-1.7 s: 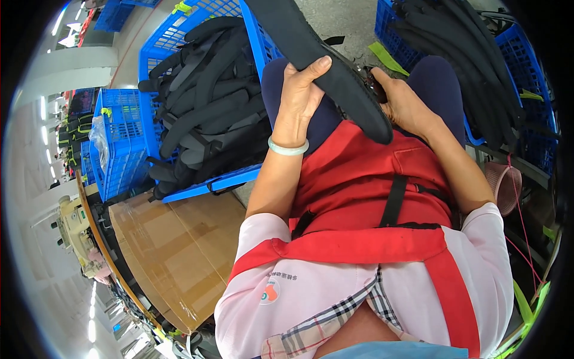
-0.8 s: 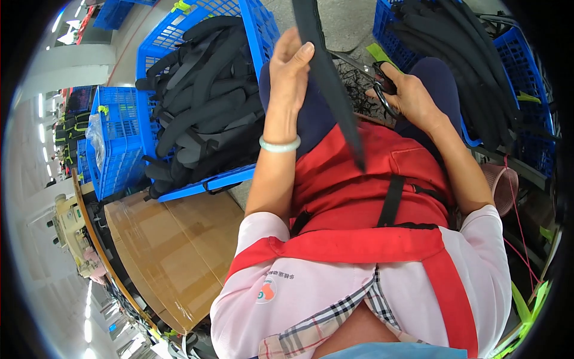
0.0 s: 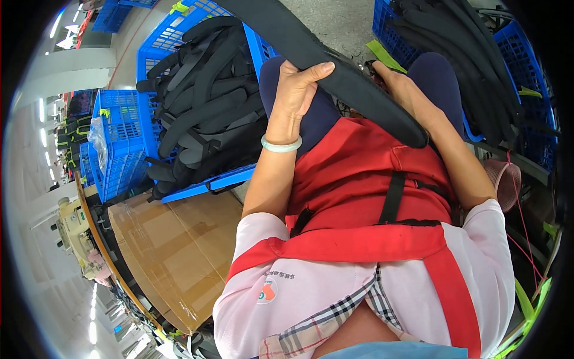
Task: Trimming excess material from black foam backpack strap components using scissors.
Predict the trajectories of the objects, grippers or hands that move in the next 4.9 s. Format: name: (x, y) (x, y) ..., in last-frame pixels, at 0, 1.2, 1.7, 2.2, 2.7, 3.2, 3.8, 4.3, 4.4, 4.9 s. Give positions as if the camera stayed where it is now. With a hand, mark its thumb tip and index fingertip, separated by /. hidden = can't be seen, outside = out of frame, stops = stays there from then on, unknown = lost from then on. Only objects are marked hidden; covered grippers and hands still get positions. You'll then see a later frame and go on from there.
black-handled metal scissors: (369, 72) (369, 76) (366, 75) (364, 72) (362, 72) (363, 73) (364, 79) (360, 69) stops
black foam backpack strap: (314, 58) (319, 63) (316, 62) (321, 67) (328, 74) (337, 78) (340, 84) (340, 86) stops
left hand: (330, 66)/(323, 54) (325, 63)/(319, 53) (323, 61)/(315, 54) (325, 63)/(319, 56) (313, 55)/(310, 45) (327, 60)/(321, 52) (333, 62)/(330, 54) (322, 47)/(318, 39) (324, 49)/(321, 42) (325, 49)/(323, 42)
right hand: (375, 91)/(378, 78) (373, 96)/(375, 81) (369, 95)/(371, 83) (366, 93)/(371, 78) (366, 94)/(369, 80) (366, 96)/(366, 80) (364, 100)/(362, 86) (366, 92)/(371, 81) (365, 91)/(368, 77) (356, 91)/(358, 82)

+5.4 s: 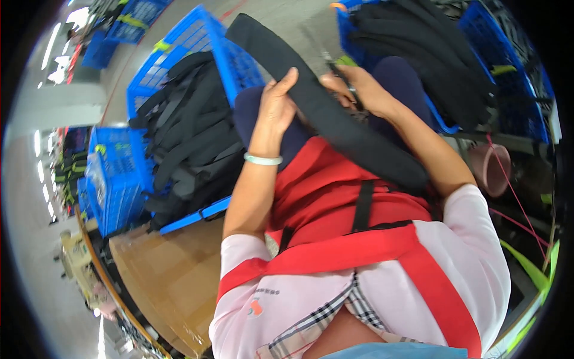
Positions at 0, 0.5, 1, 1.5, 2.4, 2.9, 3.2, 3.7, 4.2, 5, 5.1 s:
black-handled metal scissors: (334, 69) (465, 71) (428, 47) (344, 88) (332, 86) (296, 65) (315, 81) (328, 113) (325, 115) (315, 113) (314, 112)
black foam backpack strap: (321, 109) (423, 41) (420, 48) stops
black foam backpack strap: (187, 139) (187, 139) (187, 139) (187, 139) (177, 111) (217, 83) (233, 87) stops
left hand: (293, 70)/(297, 65) (307, 70)/(312, 62) (250, 79)/(251, 71) (214, 139)/(214, 153) (201, 113)/(199, 105) (275, 103)/(269, 94) (283, 106)/(277, 99) (281, 110)/(274, 103) (286, 113)/(279, 106) (276, 109)/(271, 102) (277, 109)/(271, 102)
right hand: (319, 83)/(328, 88) (450, 54)/(445, 54) (423, 38)/(409, 41) (339, 86)/(343, 101) (324, 100)/(331, 96) (283, 96)/(293, 91) (315, 109)/(325, 97) (334, 147)/(339, 120) (326, 143)/(341, 126) (317, 144)/(328, 120) (316, 141)/(328, 121)

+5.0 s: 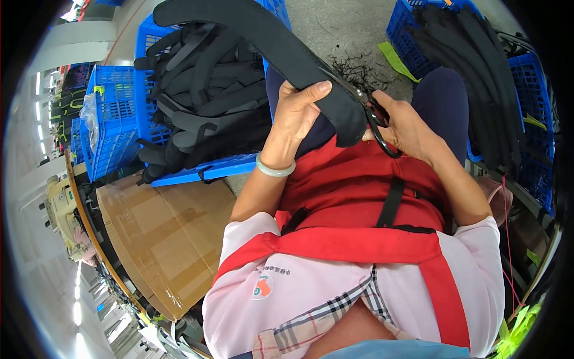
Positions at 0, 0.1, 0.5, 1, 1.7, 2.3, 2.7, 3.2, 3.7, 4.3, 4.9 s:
black-handled metal scissors: (366, 101) (366, 100) (370, 97) (365, 88) (370, 93) (365, 89) (361, 90) (368, 86) (366, 93) (365, 94) (360, 90)
black foam backpack strap: (278, 47) (280, 46) (274, 40) (273, 44) (283, 50) (283, 53) (284, 51) (284, 50) (280, 49) (291, 53) (285, 53)
left hand: (327, 84)/(323, 73) (328, 84)/(323, 74) (317, 73)/(315, 66) (319, 78)/(316, 69) (320, 79)/(315, 70) (315, 72)/(311, 63) (321, 74)/(316, 65) (318, 70)/(313, 61) (322, 72)/(316, 64) (321, 74)/(318, 68) (322, 77)/(317, 69)
right hand: (360, 137)/(377, 113) (360, 134)/(376, 114) (371, 118)/(382, 109) (371, 117)/(373, 98) (376, 128)/(380, 102) (368, 114)/(372, 100) (365, 113)/(366, 92) (377, 120)/(373, 100) (360, 136)/(377, 99) (368, 130)/(371, 103) (367, 126)/(367, 91)

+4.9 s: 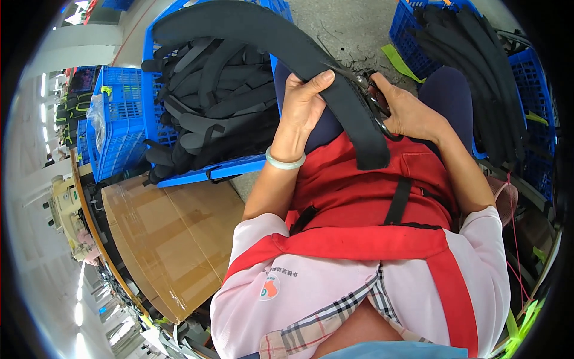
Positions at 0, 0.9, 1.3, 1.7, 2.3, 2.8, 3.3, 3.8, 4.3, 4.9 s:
black-handled metal scissors: (366, 87) (368, 85) (362, 81) (365, 83) (362, 83) (361, 78) (357, 77) (358, 70) stops
black foam backpack strap: (294, 48) (299, 47) (296, 46) (299, 40) (299, 45) (296, 44) (296, 45) (289, 36) (293, 41) (297, 44)
left hand: (330, 73)/(324, 66) (317, 64)/(315, 53) (325, 64)/(318, 56) (315, 57)/(313, 46) (316, 61)/(312, 50) (318, 61)/(314, 51) (318, 62)/(314, 52) (317, 53)/(313, 42) (321, 56)/(315, 46) (316, 52)/(306, 43)
right hand: (374, 122)/(373, 88) (369, 107)/(375, 94) (364, 107)/(371, 84) (363, 106)/(373, 91) (358, 101)/(367, 90) (365, 101)/(368, 82) (364, 98)/(369, 81) (360, 91)/(365, 75) (358, 86)/(364, 73) (357, 111)/(367, 76)

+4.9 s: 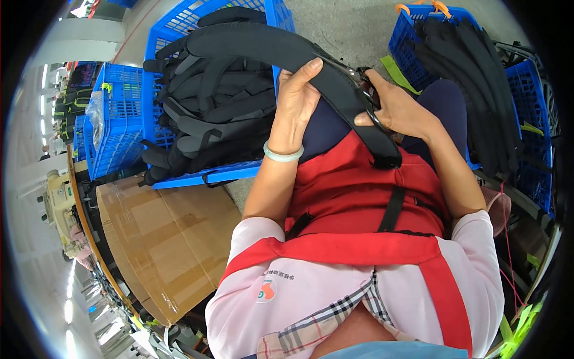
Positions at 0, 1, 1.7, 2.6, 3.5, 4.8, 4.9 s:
black-handled metal scissors: (361, 81) (358, 81) (367, 81) (371, 83) (374, 77) (427, 47) (442, 40)
black foam backpack strap: (300, 54) (290, 51) (288, 51) (304, 59) hidden (370, 35) (394, 70)
left hand: (318, 62)/(309, 53) (322, 65)/(314, 52) (318, 60)/(309, 50) (331, 70)/(326, 60) unknown
right hand: (355, 121)/(366, 88) (349, 111)/(365, 89) (361, 108)/(374, 92) (365, 112)/(379, 94) (366, 114)/(382, 87) (395, 57)/(417, 53) (405, 52)/(426, 50)

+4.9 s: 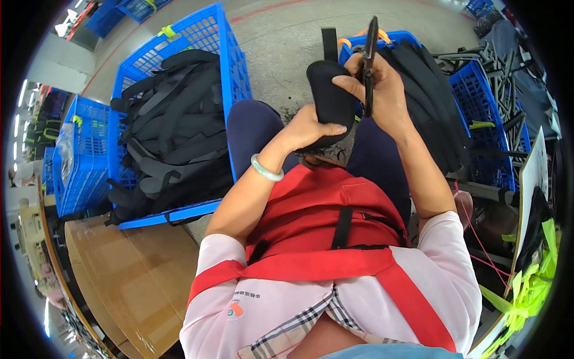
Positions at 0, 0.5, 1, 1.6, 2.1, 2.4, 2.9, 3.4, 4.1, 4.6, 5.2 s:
black-handled metal scissors: (369, 65) (348, 87) (379, 93) (328, 108) (321, 110) (319, 116) (321, 120) (329, 121) (331, 123) (325, 128) (323, 129)
black foam backpack strap: (330, 99) (334, 113) (286, 69) (225, 86) (230, 93) (235, 95) (233, 96) (230, 98) (231, 97) (228, 87) (227, 88)
left hand: (341, 125)/(339, 111) (335, 104)/(336, 91) (337, 98)/(341, 88) (266, 85)/(260, 73) (278, 88)/(274, 79) (284, 93)/(279, 85) unknown
right hand: (335, 81)/(356, 76) (339, 97)/(349, 91) (348, 93)/(351, 88) (318, 137)/(324, 117) (308, 135)/(323, 123) (308, 142)/(324, 130) (311, 149)/(321, 137) (320, 146)/(332, 137) (324, 146)/(334, 136) (323, 157)/(334, 138) (320, 162)/(335, 141)

